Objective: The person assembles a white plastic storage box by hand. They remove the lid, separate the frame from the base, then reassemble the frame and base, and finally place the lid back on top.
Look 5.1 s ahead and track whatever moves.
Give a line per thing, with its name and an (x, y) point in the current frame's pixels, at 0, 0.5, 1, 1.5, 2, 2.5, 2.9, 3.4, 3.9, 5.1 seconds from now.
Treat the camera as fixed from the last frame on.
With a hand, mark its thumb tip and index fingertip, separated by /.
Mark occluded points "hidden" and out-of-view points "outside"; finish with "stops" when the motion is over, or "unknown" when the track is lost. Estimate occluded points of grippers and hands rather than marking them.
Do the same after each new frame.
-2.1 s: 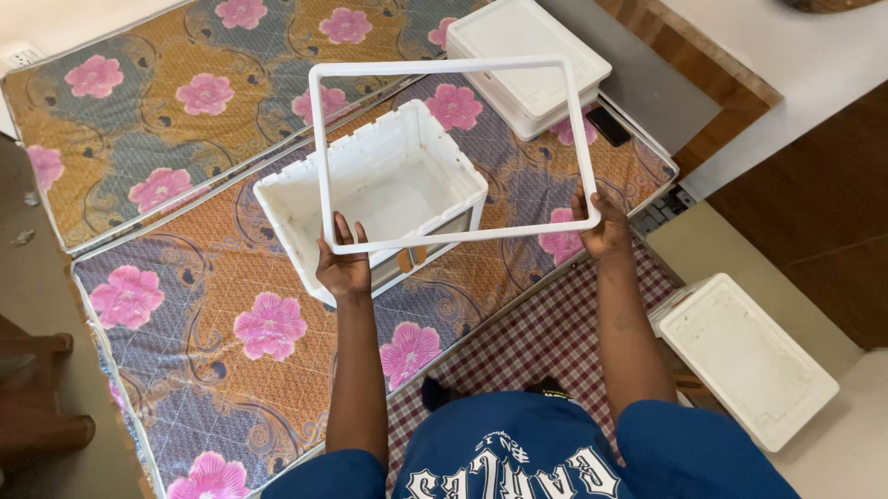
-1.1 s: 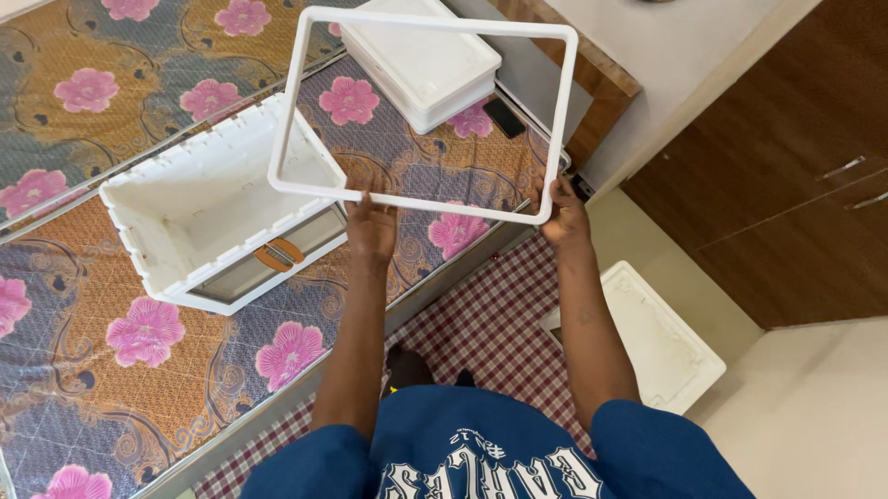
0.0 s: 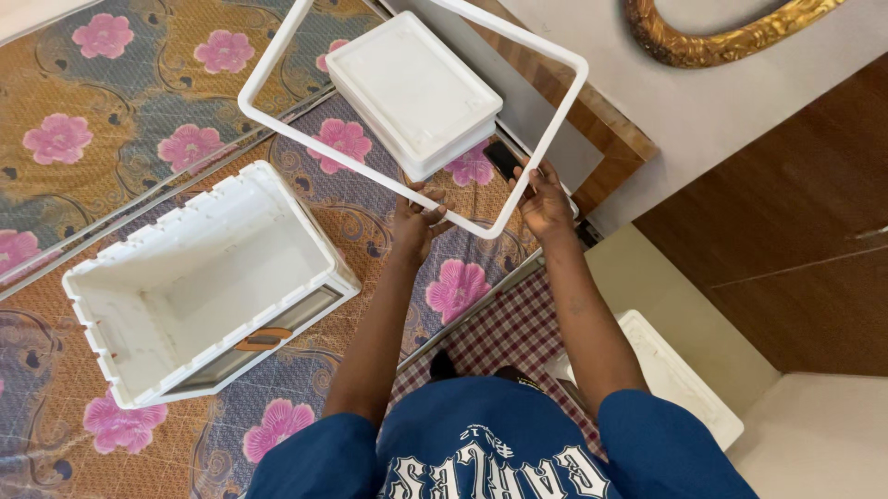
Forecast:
white rectangular plastic frame: (413, 94) (410, 79) (431, 58) (427, 44) (416, 66) (414, 89) (420, 103) (420, 107) (420, 108) (428, 84)
left hand: (439, 210)/(421, 186) (414, 196)/(395, 166) (430, 159)/(407, 141) (448, 165)/(431, 157) (432, 175)/(417, 166) (421, 179)/(409, 174) (421, 184)/(406, 179) (420, 182)/(407, 182) (419, 185)/(408, 187) (373, 118)/(374, 96)
right hand: (532, 173)/(536, 160) (581, 100)/(577, 96) (581, 77)/(575, 75) (555, 77)/(552, 75) (528, 89)/(526, 88) (506, 111)/(508, 108) (505, 115)/(503, 115) (504, 122)/(504, 122) (505, 124)/(505, 123) (557, 39)/(543, 34)

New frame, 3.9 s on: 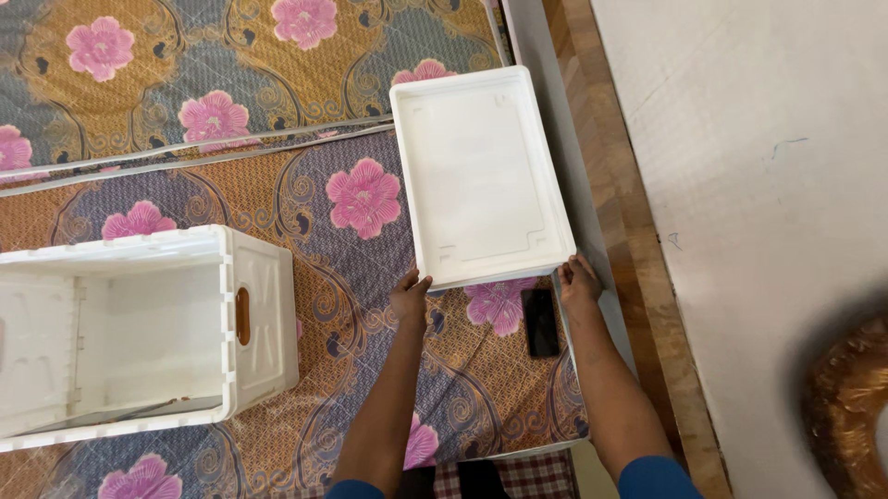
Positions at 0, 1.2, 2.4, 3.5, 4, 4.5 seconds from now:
white rectangular plastic frame: (481, 176) (502, 146) stops
left hand: (429, 275)/(418, 268) (287, 314)/(333, 251) outside/(157, 496) outside outside outside
right hand: (572, 251)/(574, 247) (661, 320)/(653, 261) outside outside outside outside

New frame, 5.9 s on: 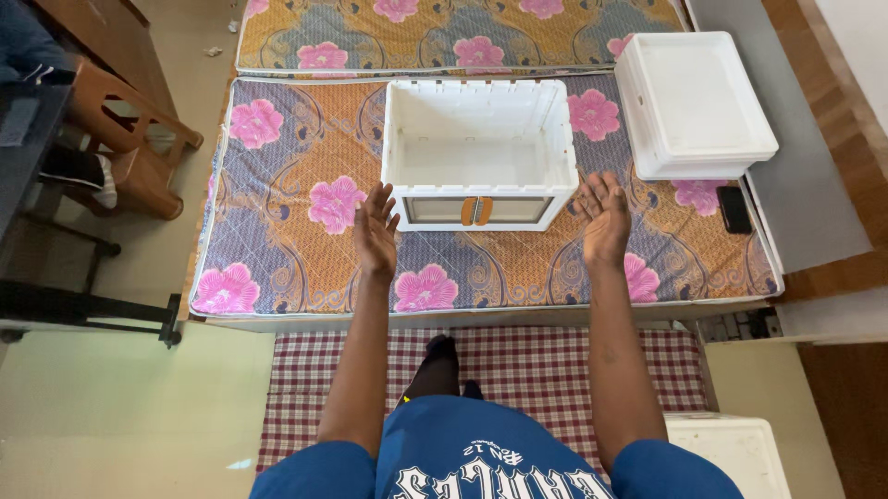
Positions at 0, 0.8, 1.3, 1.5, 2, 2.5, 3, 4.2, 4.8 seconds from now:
left hand: (360, 205)/(378, 182) (362, 155)/(380, 143) (388, 146)/(397, 138) (402, 141)/(399, 131) (416, 147)/(408, 132) (420, 158)/(412, 143) (412, 159)/(410, 150) (396, 222)/(387, 204) (388, 234)/(385, 200)
right hand: (620, 191)/(608, 173) (598, 149)/(593, 140) (586, 148)/(591, 140) (580, 141)/(590, 132) (557, 122)/(567, 112) (540, 140)/(551, 126) (536, 151)/(542, 140) (503, 221)/(508, 193) (502, 235)/(505, 203)

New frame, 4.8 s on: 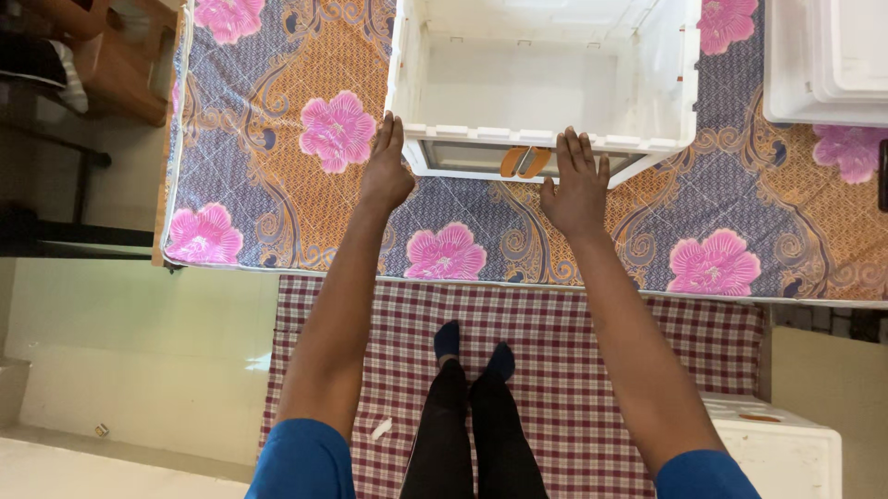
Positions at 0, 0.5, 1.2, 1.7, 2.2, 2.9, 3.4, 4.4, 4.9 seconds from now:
left hand: (397, 167)/(395, 117) (403, 189)/(391, 134) (454, 171)/(453, 131) (502, 187)/(505, 134) (468, 155)/(466, 122) (416, 107)/(413, 74) (407, 114)/(415, 80) (399, 99)/(409, 76) (401, 97)/(409, 72)
right hand: (551, 184)/(563, 137) (541, 190)/(559, 138) (608, 193)/(659, 147) (613, 201)/(640, 146) (585, 177)/(598, 125) (579, 141)/(596, 94) (576, 123)/(591, 81) (552, 136)/(570, 92) (558, 116)/(558, 92)

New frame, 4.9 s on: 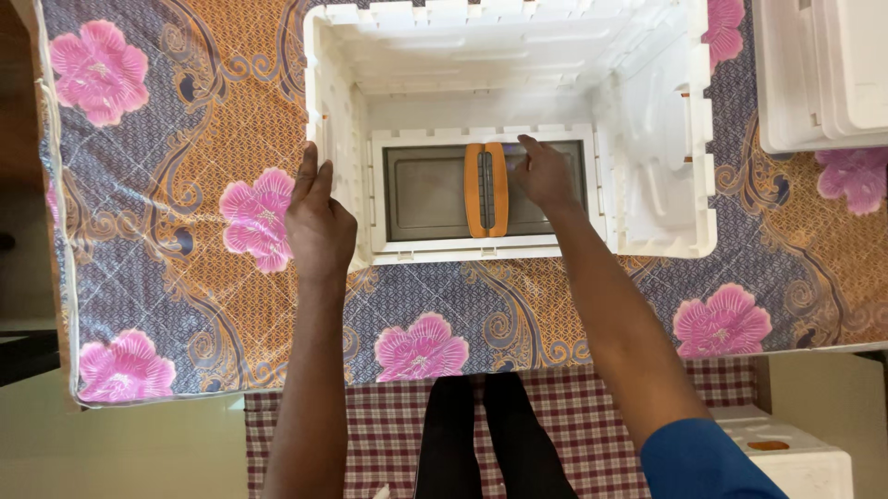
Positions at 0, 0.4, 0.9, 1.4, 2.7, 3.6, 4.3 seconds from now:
white folding storage box with orange handles: (497, 139) (497, 139) (497, 139) (497, 139) (497, 139) (497, 139) (503, 184)
left hand: (322, 195)/(329, 163) (333, 166)/(322, 128) (322, 167)/(313, 129) (325, 167)/(311, 131) (320, 166)/(305, 131) (321, 195)/(297, 160) (331, 248)/(299, 220)
right hand: (527, 166)/(524, 138) (531, 86)/(541, 16) (544, 72)/(546, 9) (542, 97)/(540, 78) (537, 207)/(536, 209) (620, 195)/(632, 179) (696, 225)/(699, 201)

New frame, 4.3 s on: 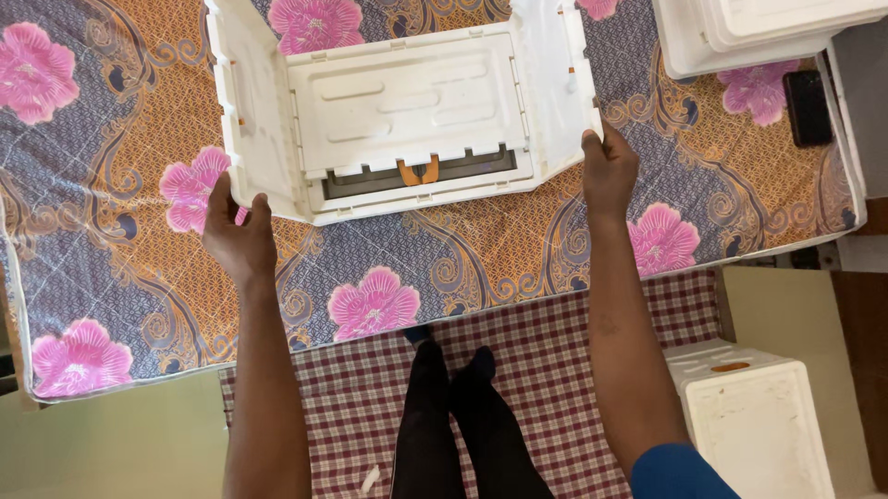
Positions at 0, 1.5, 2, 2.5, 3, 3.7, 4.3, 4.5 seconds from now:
white folding storage box with orange handles: (409, 116) (408, 92) (407, 100) (405, 99) (405, 109) (406, 107) (432, 88) (456, 64)
left hand: (261, 196)/(225, 172) (409, 188)/(400, 152) (413, 193)/(406, 162) (399, 186)/(389, 156) (299, 196)/(293, 197) (291, 194)/(294, 191) (258, 174)/(258, 164) (263, 145)/(266, 130)
right hand: (587, 132)/(590, 110) (430, 178)/(454, 147) (428, 189)/(451, 158) (443, 170)/(459, 148) (527, 160)/(530, 175) (531, 154)/(531, 158) (580, 190)/(572, 183) (607, 197)/(598, 185)

